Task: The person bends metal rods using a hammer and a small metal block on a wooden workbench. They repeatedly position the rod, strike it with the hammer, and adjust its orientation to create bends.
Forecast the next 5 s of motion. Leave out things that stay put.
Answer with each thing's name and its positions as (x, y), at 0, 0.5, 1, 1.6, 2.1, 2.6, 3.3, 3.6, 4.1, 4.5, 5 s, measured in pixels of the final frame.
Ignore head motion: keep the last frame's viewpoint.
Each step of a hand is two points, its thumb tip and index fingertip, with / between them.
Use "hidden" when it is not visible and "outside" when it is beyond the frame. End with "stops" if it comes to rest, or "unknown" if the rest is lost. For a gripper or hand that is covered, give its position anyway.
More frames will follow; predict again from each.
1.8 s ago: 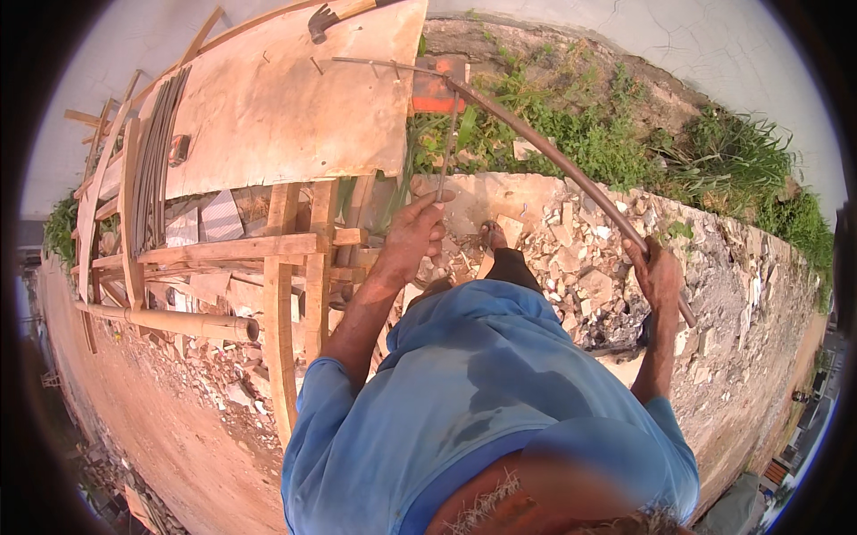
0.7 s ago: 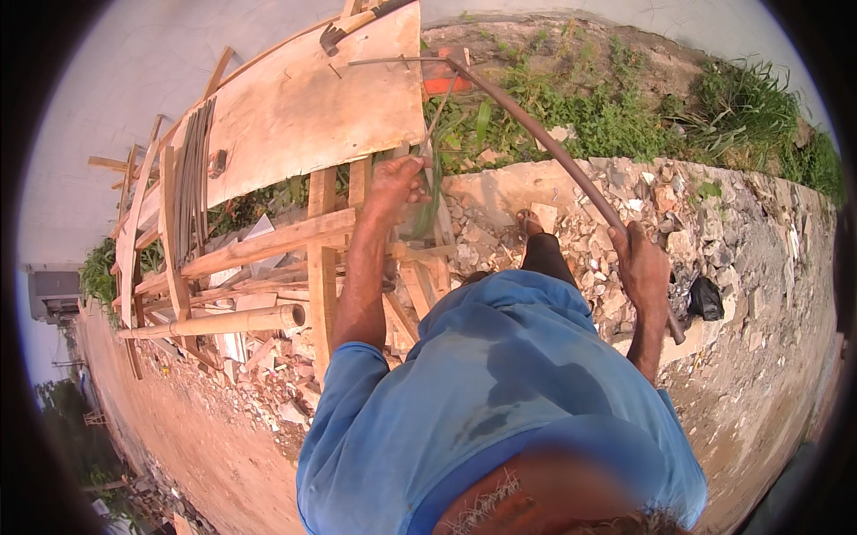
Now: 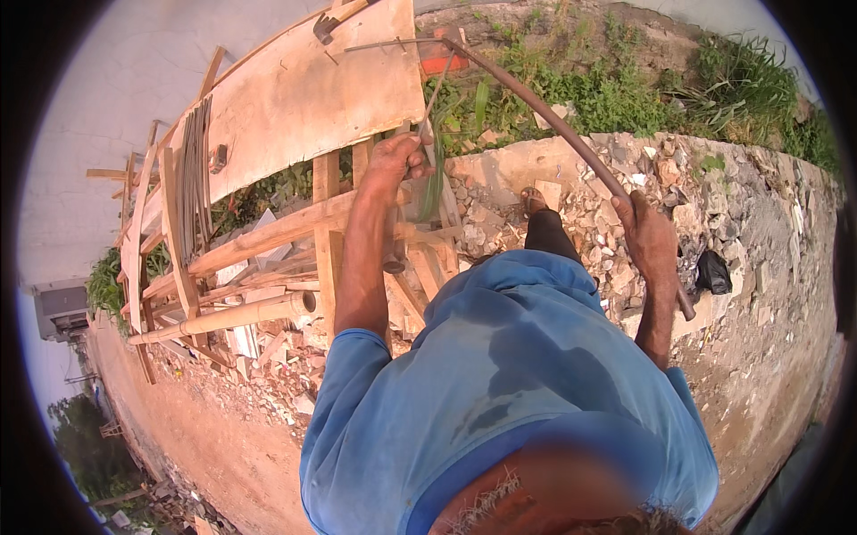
long rusty rebar bending wrench: (578, 144) (549, 115) (550, 66) (516, 14) (472, 30) (466, 37) (467, 38) (469, 40) (472, 31) (464, 42) (466, 42)
thin bent steel rod: (449, 48) (448, 42) outside outside (413, 45) (413, 53) (414, 55) (411, 55) (410, 47) (400, 55) (399, 54)
left hand: (415, 138)/(427, 143) (429, 142)/(441, 148) (488, 135)/(499, 142) (392, 48)/(379, 38) (401, 91)/(395, 85) (404, 98)/(395, 101) (402, 100)/(391, 102) (400, 88)/(389, 90) (402, 69)/(394, 67) (391, 76)/(385, 75) (388, 73)/(380, 74)
right hand: (618, 199)/(633, 210) (590, 178)/(610, 186) (541, 98)/(546, 108) (499, 36)/(494, 43) (466, 45)/(468, 49) (472, 55)/(471, 59) (474, 57)/(473, 61) (469, 56)/(470, 59) (471, 46)/(472, 50) (455, 54)/(462, 56) (455, 56)/(465, 57)

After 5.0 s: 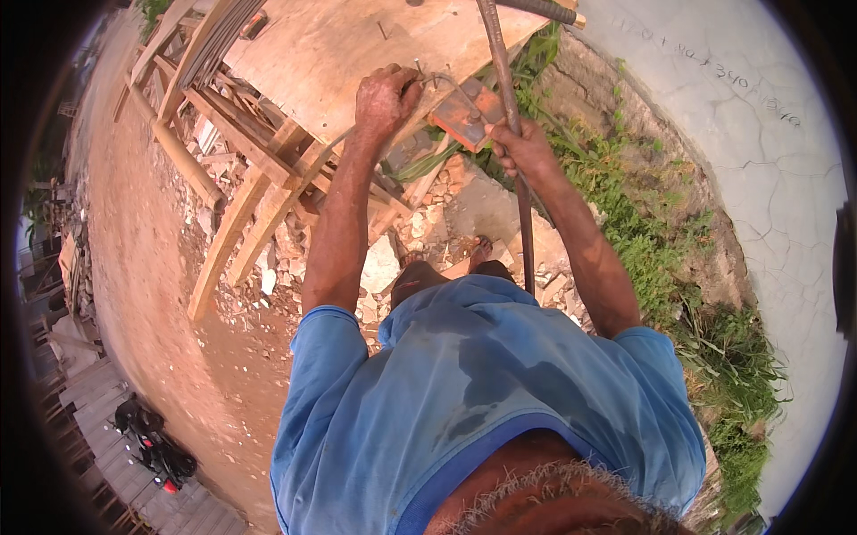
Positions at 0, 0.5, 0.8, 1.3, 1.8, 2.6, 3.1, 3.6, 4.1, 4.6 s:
long rusty rebar bending wrench: (514, 124) (516, 119) (531, 125) (604, 188) (615, 151) (611, 152) (622, 162) (593, 241) (574, 273) (573, 272)
thin bent steel rod: (446, 78) (449, 77) (451, 78) (456, 80) (450, 77) (450, 79) (456, 82) (471, 89) (479, 91) (464, 91)
left hand: (418, 86)/(416, 77) (424, 85)/(426, 77) (427, 86)/(432, 79) (424, 85)/(431, 75) (424, 83)/(428, 73) (423, 85)/(427, 78) (424, 85)/(428, 77) (426, 80)/(436, 73) (431, 84)/(442, 73) (446, 184)/(445, 100)
right hand: (487, 127)/(498, 135) (493, 128)/(503, 134) (506, 131)/(515, 142) (617, 223)/(631, 227) (630, 159)/(635, 150) (645, 167)/(656, 163) (671, 178)/(678, 181) (611, 290)/(630, 299) (570, 315)/(593, 327) (564, 314)/(578, 336)

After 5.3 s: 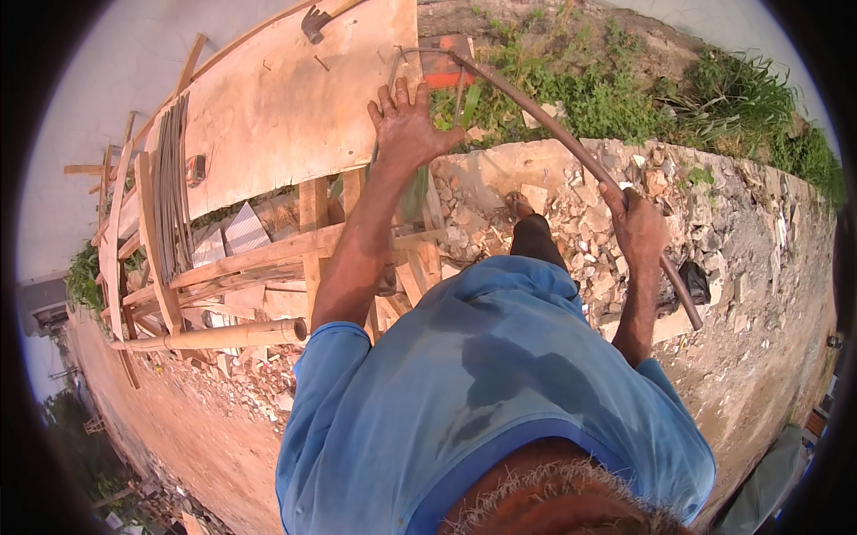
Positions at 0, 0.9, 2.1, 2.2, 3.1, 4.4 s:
long rusty rebar bending wrench: (589, 162) (586, 169) (563, 158) (560, 156) (561, 110) (501, 62)
thin bent steel rod: (431, 51) (434, 49) (428, 56) (427, 55) (383, 23) (401, 49)
left hand: (459, 131)/(422, 83) (454, 131)/(442, 115) (468, 120)/(426, 85) (470, 120)/(426, 84) (410, 90)/(407, 57) (412, 27)/(406, 25)
right hand: (604, 185)/(624, 209) (596, 190)/(614, 215) (584, 197)/(596, 207) (582, 197)/(594, 207) (527, 131)/(520, 135) (517, 67)/(500, 51)

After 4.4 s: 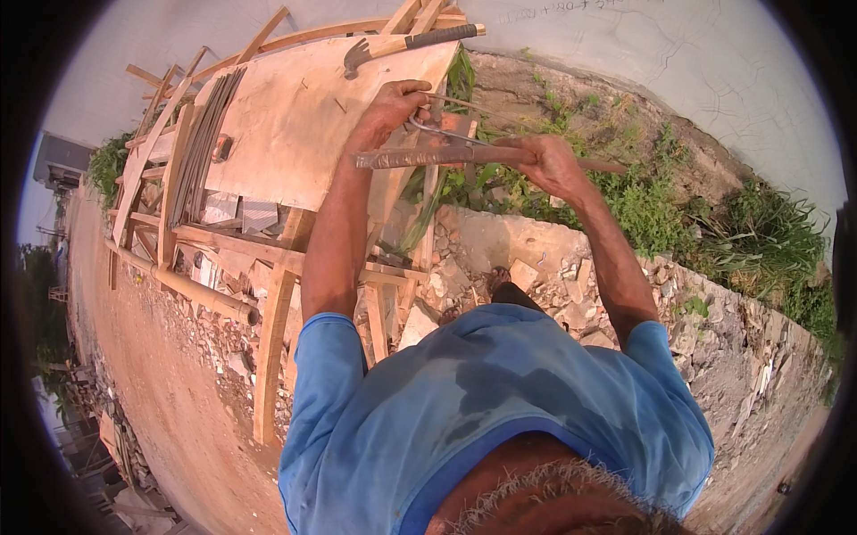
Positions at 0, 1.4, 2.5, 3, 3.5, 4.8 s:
long rusty rebar bending wrench: (495, 155) (495, 146) (585, 171) (518, 155) (512, 158) (542, 104)
thin bent steel rod: (410, 115) (437, 117) (440, 128) (431, 132) (431, 134) (436, 111)
left hand: (429, 96)/(430, 88) (469, 93)/(468, 87) (486, 103)/(484, 97) (476, 108)/(471, 103) (453, 82)/(449, 75) (502, 167)/(515, 171)
right hand: (508, 164)/(499, 144) (495, 163)/(504, 165) (581, 196)/(594, 195) (526, 183)/(525, 186) (520, 182)/(522, 183) (578, 119)/(584, 119)

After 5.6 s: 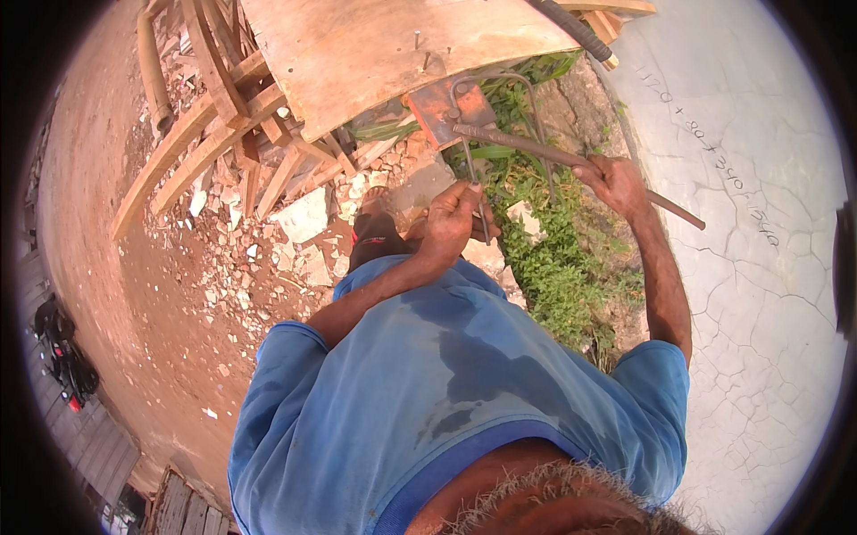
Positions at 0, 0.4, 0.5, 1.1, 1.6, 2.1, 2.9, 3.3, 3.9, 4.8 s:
long rusty rebar bending wrench: (578, 162) (574, 175) (575, 179) (574, 189) (586, 198) (577, 196) (577, 190) (574, 194) (579, 197) (540, 262)
thin bent steel rod: (475, 76) (476, 78) (477, 78) (480, 78) (481, 78) (459, 87) (451, 98) (452, 101) (455, 99) (479, 96)
left hand: (475, 185)/(485, 201) (476, 185)/(487, 202) (476, 185)/(486, 202) (474, 182)/(485, 197) (477, 183)/(485, 201) (548, 111)/(534, 93) (546, 122)/(518, 106) (544, 120)/(522, 105) (550, 122)/(522, 103) (555, 135)/(542, 107)
right hand: (573, 171)/(589, 172) (570, 184)/(584, 183) (569, 188)/(587, 193) (578, 206)/(594, 208) (630, 234)/(636, 232) (621, 222)/(627, 230) (624, 212)/(632, 220) (624, 218)/(630, 223) (625, 227)/(631, 225) (554, 325)/(559, 324)

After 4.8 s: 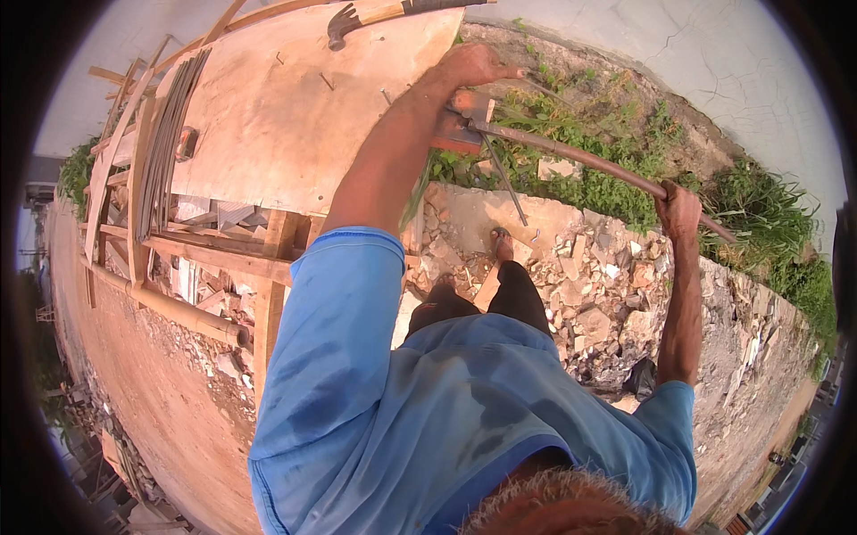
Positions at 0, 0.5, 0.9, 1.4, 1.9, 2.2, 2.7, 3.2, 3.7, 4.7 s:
long rusty rebar bending wrench: (605, 166) (600, 219) (596, 227) (592, 224) (567, 250) (566, 260) (561, 252) (550, 266) (569, 220) (520, 56)
thin bent steel rod: (449, 107) (457, 101) (456, 100) (458, 106) (464, 103) (465, 102) (455, 105) (452, 100) (441, 96) (431, 102)
left hand: (520, 75)/(489, 72) (522, 82)/(491, 72) (522, 79)/(486, 75) (526, 82)/(495, 75) (523, 82)/(501, 73) (522, 71)/(524, 62) (524, 83)/(491, 74) (522, 84)/(488, 74) (499, 64)/(491, 74) (471, 47)/(459, 48)
right hand: (659, 193)/(661, 189) (642, 265)/(644, 268) (623, 278)/(642, 283) (623, 273)/(639, 276) (587, 308)/(602, 319) (578, 313)/(591, 331) (581, 307)/(591, 324) (562, 318)/(569, 341) (596, 290)/(603, 300) (527, 88)/(537, 94)

